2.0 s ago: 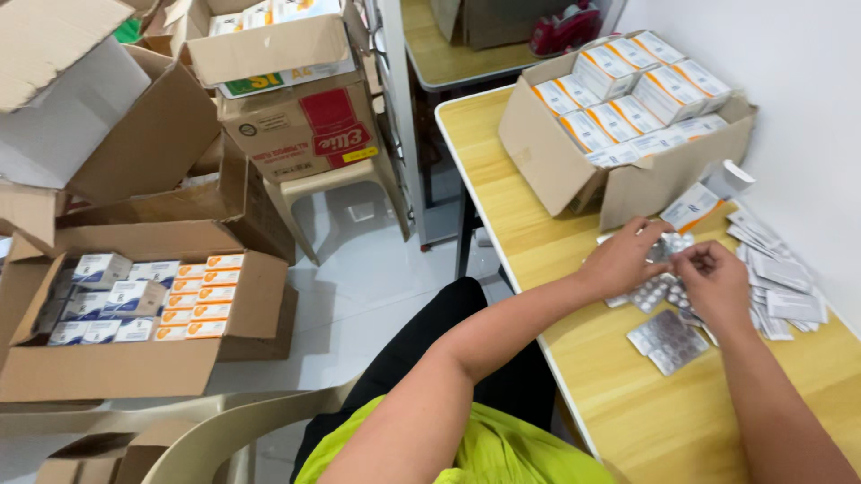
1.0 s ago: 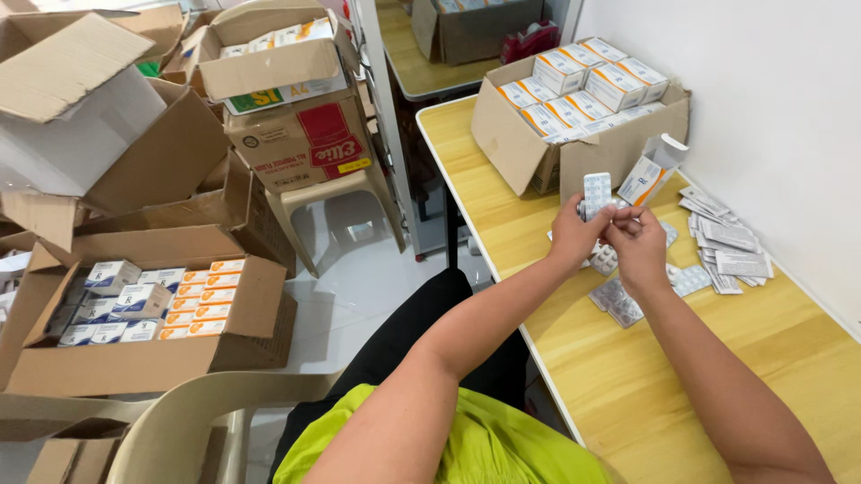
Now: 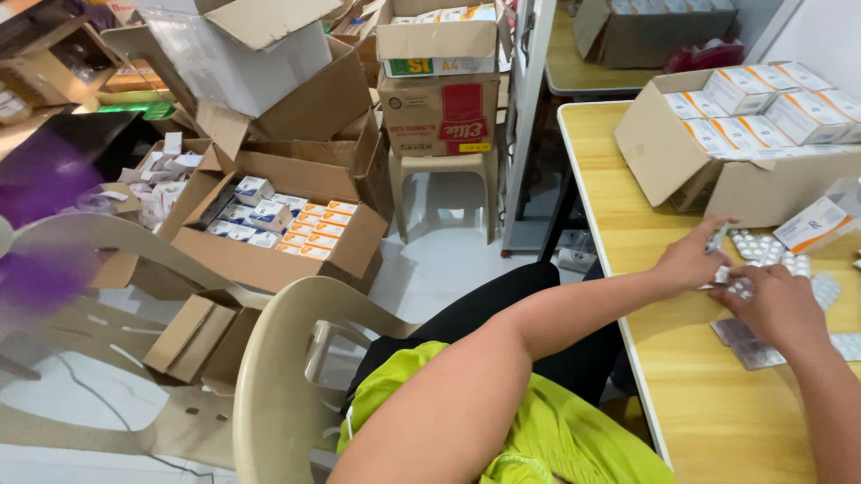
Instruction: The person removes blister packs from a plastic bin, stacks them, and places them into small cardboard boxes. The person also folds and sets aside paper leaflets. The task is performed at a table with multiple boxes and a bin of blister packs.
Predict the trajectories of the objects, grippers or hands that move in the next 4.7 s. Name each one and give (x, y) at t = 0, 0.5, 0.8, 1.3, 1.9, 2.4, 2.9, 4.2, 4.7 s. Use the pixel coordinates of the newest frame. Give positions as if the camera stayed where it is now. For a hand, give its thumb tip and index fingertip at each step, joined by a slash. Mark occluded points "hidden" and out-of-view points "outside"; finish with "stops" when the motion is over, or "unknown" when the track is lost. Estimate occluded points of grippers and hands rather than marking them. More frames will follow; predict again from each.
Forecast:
stack of silver blister packs: (716, 241) (713, 256) (715, 254) (710, 244) (748, 259) (752, 265) (769, 252) (740, 245) (741, 249)
blister pack of white tablets: (736, 285) (741, 284) (749, 284) (755, 265) (760, 264) hidden hidden hidden hidden
left hand: (722, 260)/(734, 220) (714, 265)/(723, 235) (719, 260)/(723, 235) (739, 252)/(722, 236) (773, 286)/(766, 248) (766, 296)/(768, 247) (773, 266)/(786, 236) (760, 254)/(759, 238) (758, 259)/(758, 243)
right hand: (714, 297)/(737, 277) (714, 295)/(738, 266) (720, 284)/(740, 259) (758, 259)/(766, 256) (774, 258)/(764, 276) (761, 247)/(759, 253) (761, 254)/(769, 244) unknown

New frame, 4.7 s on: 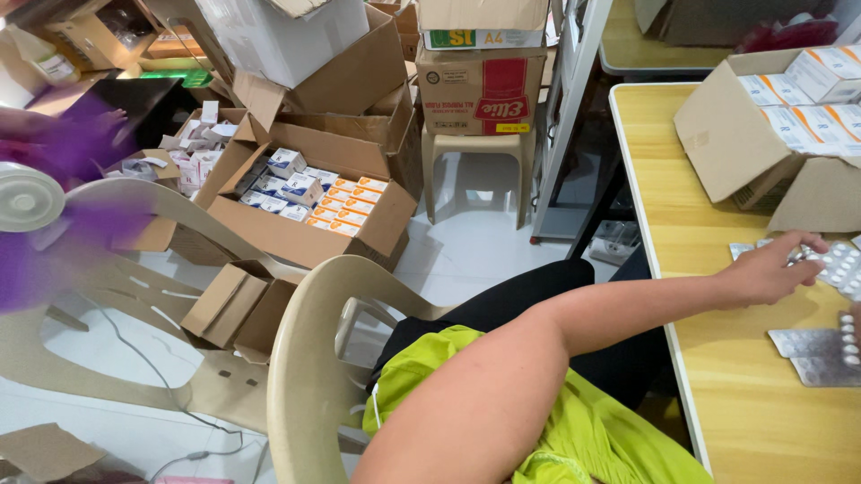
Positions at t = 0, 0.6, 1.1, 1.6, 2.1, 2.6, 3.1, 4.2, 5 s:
stack of silver blister packs: (802, 255) (847, 258) outside outside outside outside outside outside outside
left hand: (822, 267)/(823, 249) (856, 260)/outside outside outside outside outside outside outside outside

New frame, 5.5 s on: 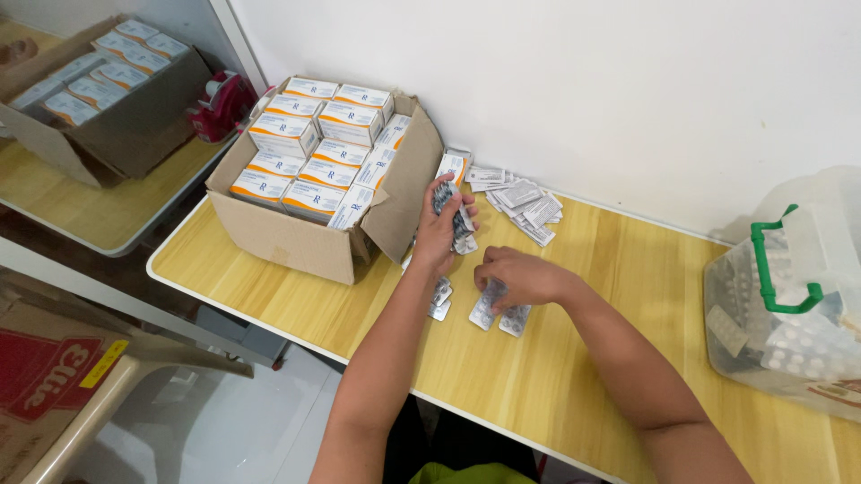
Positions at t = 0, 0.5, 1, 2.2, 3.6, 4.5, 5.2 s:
stack of silver blister packs: (452, 212) (463, 218) (478, 223) (491, 244) (480, 223) stops
silver blister pack: (486, 305) (507, 209) hidden hidden hidden hidden hidden
left hand: (458, 194)/(452, 177) (474, 206)/(467, 185) (489, 215)/(483, 191) (502, 232)/(506, 229) (490, 215)/(484, 203) stops
right hand: (501, 316)/(487, 290) (516, 211)/(513, 212) (500, 220)/(504, 217) (483, 281)/(482, 200) (497, 228)/(496, 221) (503, 222)/(502, 216) (505, 219)/(504, 214)

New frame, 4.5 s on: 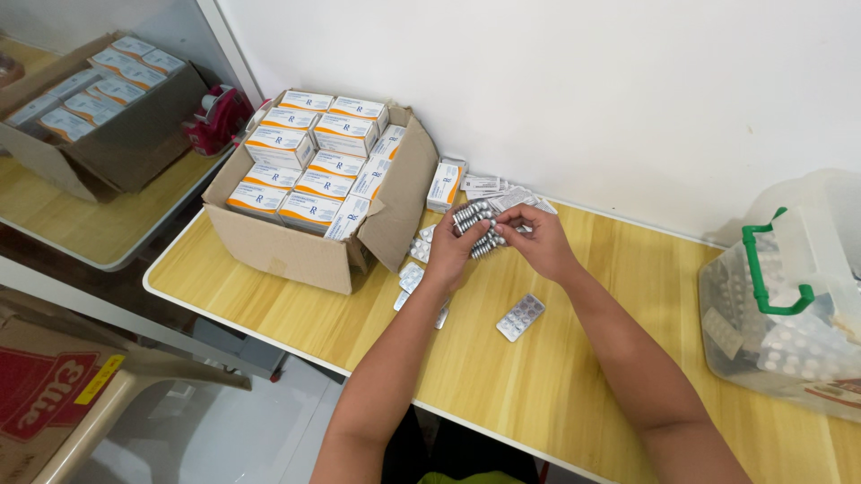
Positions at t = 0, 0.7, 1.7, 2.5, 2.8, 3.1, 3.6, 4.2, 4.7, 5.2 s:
stack of silver blister packs: (478, 227) (479, 229) (473, 230) (379, 255) (334, 296) (313, 324) (326, 319) (325, 322) (341, 311) (349, 309)
left hand: (485, 222)/(478, 206) (488, 224)/(479, 207) (485, 222)/(477, 205) (386, 243)/(370, 225) (334, 286)/(314, 266) (321, 309)/(298, 291) (332, 312)/(309, 289) (335, 312)/(318, 294) (354, 314)/(336, 288) (361, 323)/(344, 292)
right hand: (500, 229)/(498, 223) (501, 226)/(500, 221) (491, 235)/(489, 224) (400, 251)/(395, 240) (352, 284)/(344, 274) (342, 328)/(328, 306) (353, 316)/(351, 301) (357, 328)/(350, 308) (370, 316)/(368, 293) (359, 310)/(350, 289)

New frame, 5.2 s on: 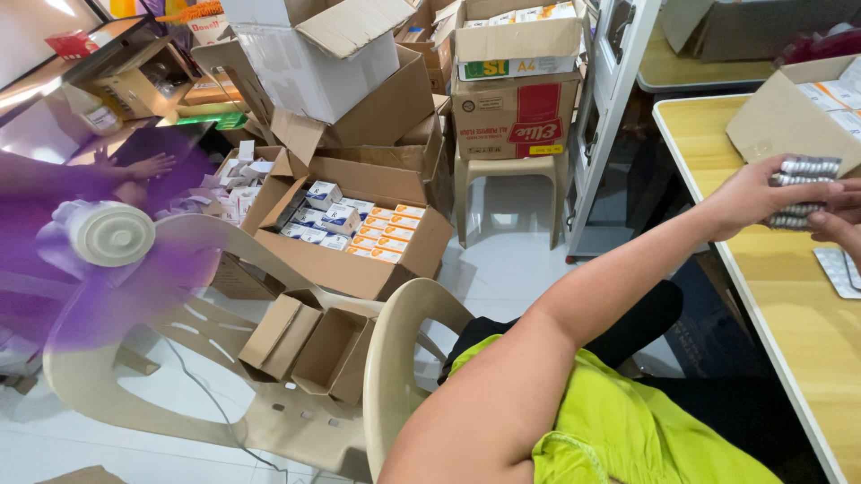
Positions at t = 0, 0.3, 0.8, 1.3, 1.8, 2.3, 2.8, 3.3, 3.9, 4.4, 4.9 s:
stack of silver blister packs: (803, 191) (806, 188) (805, 189) outside outside outside (854, 226) (840, 216) (840, 213) (831, 228) (856, 237)
left hand: (824, 190)/(820, 176) (829, 188)/(823, 172) (830, 185)/(821, 178) outside outside outside outside outside/(845, 211) outside/(847, 194) (858, 225)/(837, 217) outside
right hand: (801, 205)/(816, 186) (801, 197)/(818, 178) (812, 205)/(827, 186) outside outside outside outside outside outside (850, 236)/(844, 234) outside

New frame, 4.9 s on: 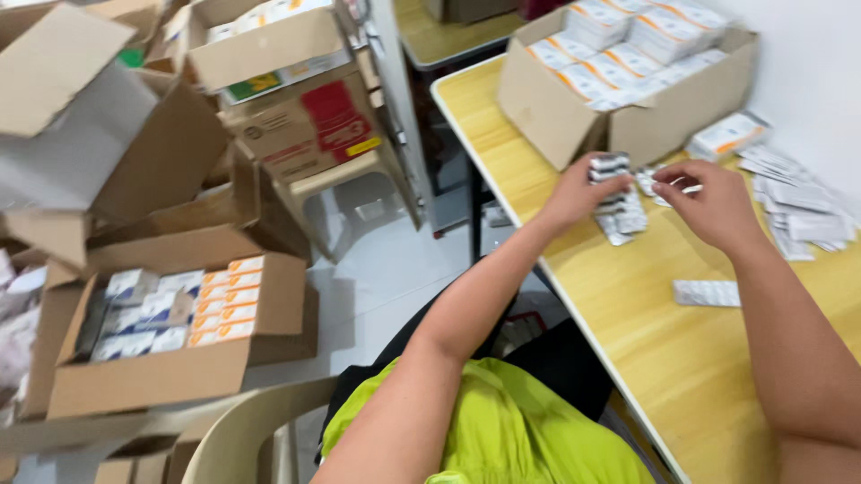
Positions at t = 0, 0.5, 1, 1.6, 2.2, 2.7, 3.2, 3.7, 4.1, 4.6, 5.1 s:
stack of silver blister packs: (611, 181) (590, 170) (603, 180) (611, 175) (648, 164) (668, 160) (690, 143) (633, 69) (534, 21) outside outside
left hand: (627, 179)/(621, 163) (610, 161)/(602, 148) (618, 172)/(611, 159) (628, 167)/(621, 154) (657, 173)/(661, 155) (683, 164)/(683, 151) (715, 125)/(707, 131) (651, 54)/(652, 58) (550, 5)/(552, 8) outside outside
right hand: (656, 187)/(659, 177) (626, 231)/(621, 203) (626, 186)/(625, 180) (644, 180)/(643, 170) (677, 171)/(684, 142) (724, 167)/(733, 142) (738, 144)/(734, 141) (665, 67)/(664, 66) (553, 22)/(560, 13) outside outside

